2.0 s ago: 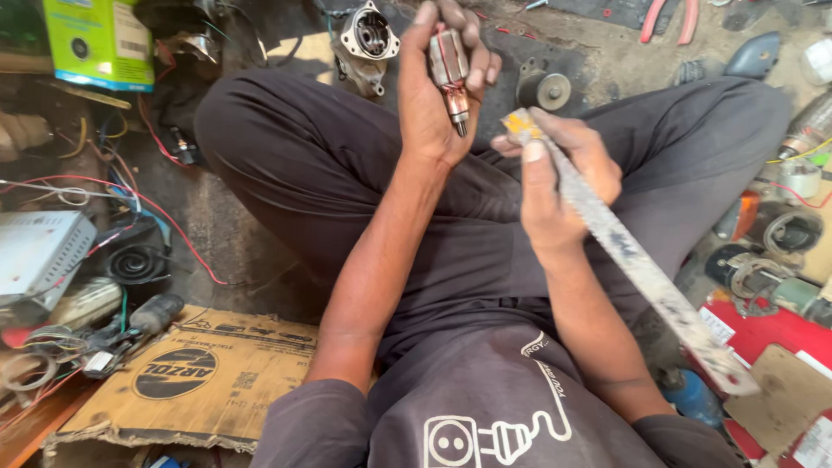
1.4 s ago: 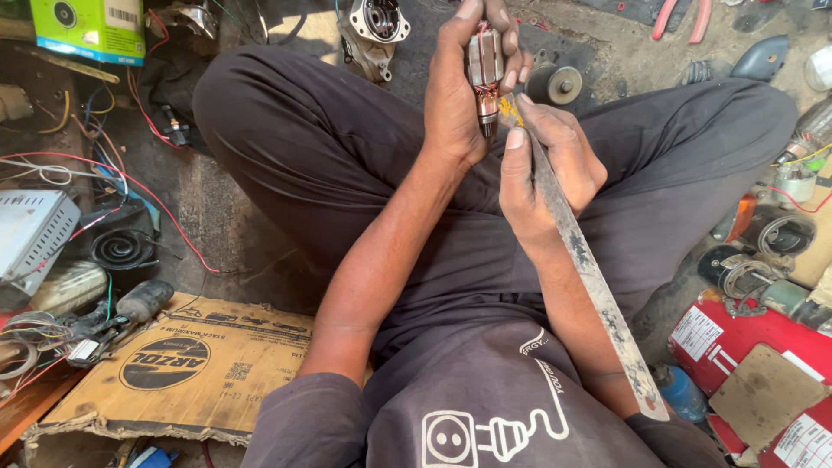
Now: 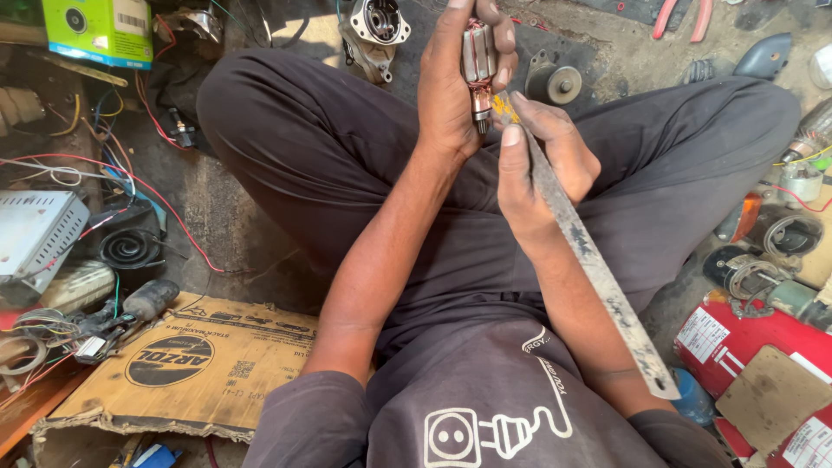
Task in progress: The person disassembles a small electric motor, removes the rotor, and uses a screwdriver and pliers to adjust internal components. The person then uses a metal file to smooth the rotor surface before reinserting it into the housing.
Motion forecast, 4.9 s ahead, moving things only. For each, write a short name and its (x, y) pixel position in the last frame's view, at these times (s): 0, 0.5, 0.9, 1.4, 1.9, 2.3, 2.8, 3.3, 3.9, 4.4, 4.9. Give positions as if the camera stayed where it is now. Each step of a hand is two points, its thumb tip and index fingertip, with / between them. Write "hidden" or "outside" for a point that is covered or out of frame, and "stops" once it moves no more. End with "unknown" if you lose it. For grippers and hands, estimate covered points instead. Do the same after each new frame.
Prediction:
small motor rotor with copper windings: (478, 68) (477, 76) (465, 79) (459, 81) (453, 61) (476, 74) (481, 81) (479, 78) (477, 75) (476, 77) (462, 85)
hacksaw blade with yellow tip: (584, 247) (561, 263) (530, 269) (537, 267) (634, 254) (594, 252) (587, 257) (631, 285) (594, 268) (573, 265) (525, 285)
left hand: (450, 0)/(488, 24) (449, 10)/(481, 33) (436, 12)/(462, 36) outside/(438, 16) outside/(457, 13) (458, 2)/(480, 32) (464, 15)/(486, 43) unknown
right hand: (513, 125)/(525, 102) (504, 125)/(510, 103) (500, 134)/(502, 108) (503, 145)/(503, 120) (543, 139)/(546, 113) (518, 127)/(527, 102) (514, 128)/(518, 106) (540, 164)/(543, 143) (520, 134)/(526, 105) (508, 134)/(516, 106) (495, 145)/(494, 120)

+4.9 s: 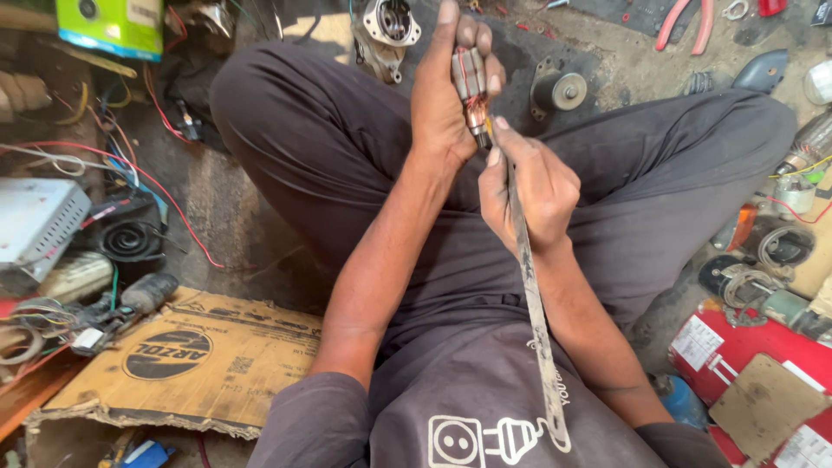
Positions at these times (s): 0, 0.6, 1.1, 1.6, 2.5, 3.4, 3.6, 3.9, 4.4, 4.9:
small motor rotor with copper windings: (471, 87) (441, 55) (487, 50) (502, 79) hidden (492, 84) (492, 84) (489, 89) (506, 60) (502, 86)
hacksaw blade with yellow tip: (529, 283) (604, 335) (656, 253) (614, 255) (653, 290) (598, 268) (596, 267) (548, 273) (663, 254) (617, 249)
left hand: (441, 10)/(465, 42) outside outside outside/(499, 38) unknown
right hand: (502, 145)/(503, 120) (505, 185)/(506, 174) (568, 127)/(576, 102) (536, 122)/(548, 102) (542, 163)/(544, 149) (516, 126)/(525, 108) (516, 126)/(522, 110) (509, 132)/(512, 116) (576, 132)/(582, 116) (539, 126)/(542, 105)

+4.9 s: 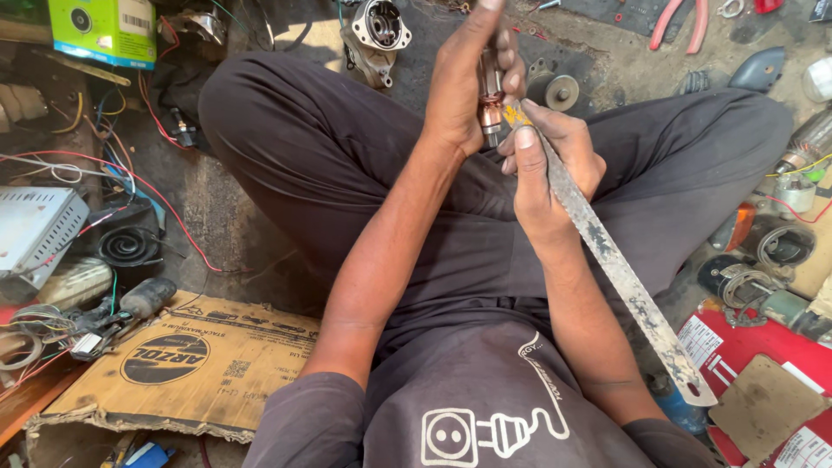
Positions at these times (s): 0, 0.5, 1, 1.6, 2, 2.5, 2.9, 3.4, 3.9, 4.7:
small motor rotor with copper windings: (490, 88) (493, 96) (476, 91) (476, 90) (485, 95) (477, 98) (475, 100) (465, 97) (473, 75) (493, 95)
hacksaw blade with yellow tip: (605, 252) (592, 264) (536, 276) (603, 269) (590, 267) (532, 282) (542, 288) (587, 308) (665, 275) (610, 264)
left hand: (480, 3)/(501, 40) (492, 10)/(501, 46) (464, 7)/(475, 41) (464, 1)/(483, 48) (483, 6)/(493, 48) (472, 12)/(477, 51) (471, 9)/(475, 49) outside/(442, 10) outside/(462, 35) (472, 1)/(481, 56)
right hand: (526, 130)/(529, 108) (516, 131)/(523, 109) (497, 146)/(502, 129) (524, 145)/(524, 122) (519, 140)/(518, 117) (498, 144)/(497, 127) (501, 152)/(504, 139) (499, 183)/(498, 179) (558, 146)/(566, 126) (519, 128)/(526, 114)

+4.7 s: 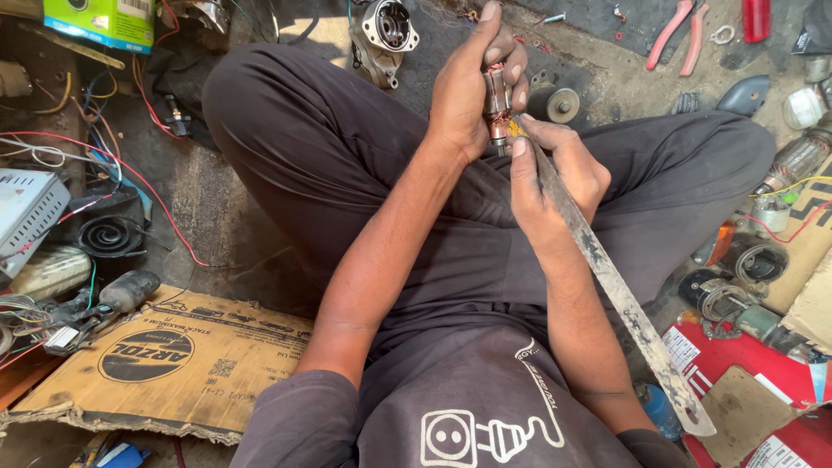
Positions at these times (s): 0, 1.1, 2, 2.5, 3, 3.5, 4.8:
small motor rotor with copper windings: (498, 103) (434, 18) (494, 100) (487, 111) (411, 21) (481, 96) (380, 41)
hacksaw blade with yellow tip: (607, 274) (660, 310) (621, 274) (552, 297) (619, 318) (632, 265) (672, 258)
left hand: (484, 9)/(488, 64) outside outside/(485, 53) outside/(475, 69) outside outside/(472, 49) outside
right hand: (524, 137)/(532, 124) (570, 202)/(578, 190) (523, 135)/(530, 125) (509, 153)/(514, 141) (520, 203)/(527, 195) (528, 139)/(539, 122) (532, 198)/(528, 191)

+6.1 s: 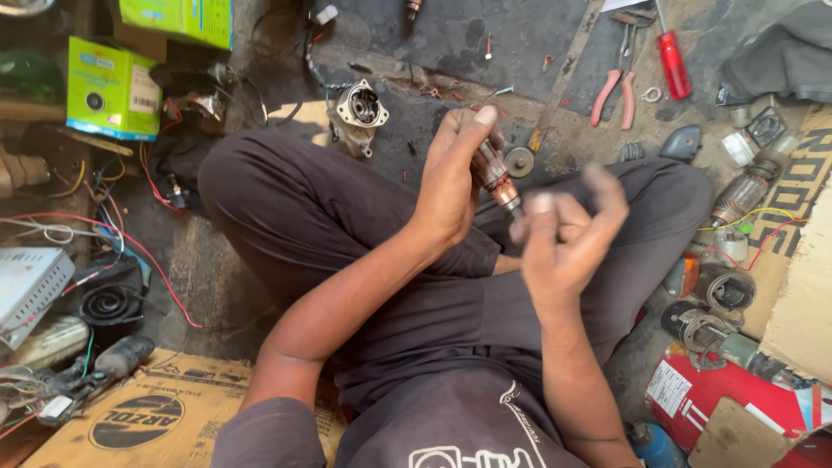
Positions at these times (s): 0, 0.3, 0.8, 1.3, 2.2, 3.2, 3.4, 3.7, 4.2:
small motor rotor with copper windings: (494, 172) (502, 180) (504, 186) (503, 185) (528, 192) (533, 67) stops
silver motor end housing with cable: (359, 113) (359, 113) (359, 113) (359, 113) (359, 113) (359, 113) (359, 113) (356, 112) (406, 137)
left hand: (482, 122)/(479, 140) (496, 124)/(474, 137) (499, 129)/(478, 141) (493, 123)/(478, 142) (541, 165)/(512, 168) (347, 173)/(337, 95) (357, 158)/(336, 79) (355, 145)/(341, 85) (398, 152)/(390, 105)
right hand: (543, 200)/(591, 169) (531, 216)/(596, 185) (513, 216)/(583, 191) (518, 217)/(580, 192) (511, 219)/(547, 182) (521, 53)/(538, 42) (554, 69)/(567, 52) (636, 102)/(641, 91) (599, 136)/(604, 123)

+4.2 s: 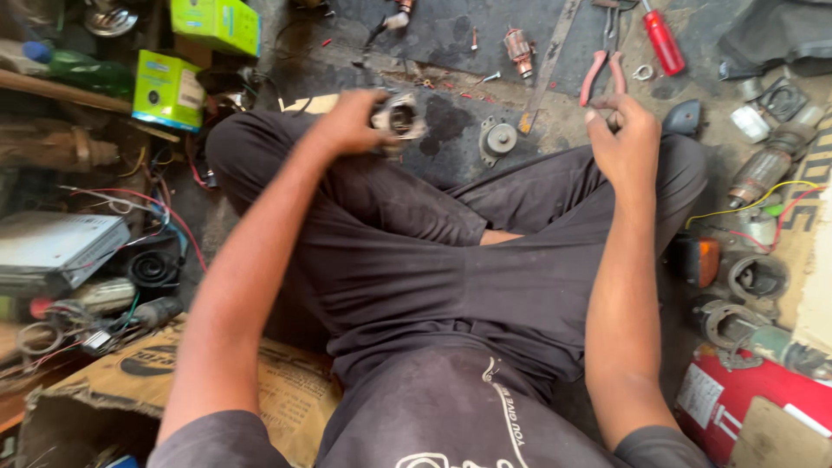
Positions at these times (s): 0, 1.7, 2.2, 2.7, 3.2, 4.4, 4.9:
silver motor end housing with cable: (398, 121) (506, 236) (501, 236) (502, 244) (500, 245) (506, 241) (503, 237)
left hand: (399, 142)/(392, 101) (510, 269)/(516, 217) (505, 270)/(505, 226) (510, 279)/(508, 222) (509, 276)/(511, 221) (503, 270)/(511, 241) (505, 272)/(507, 243)

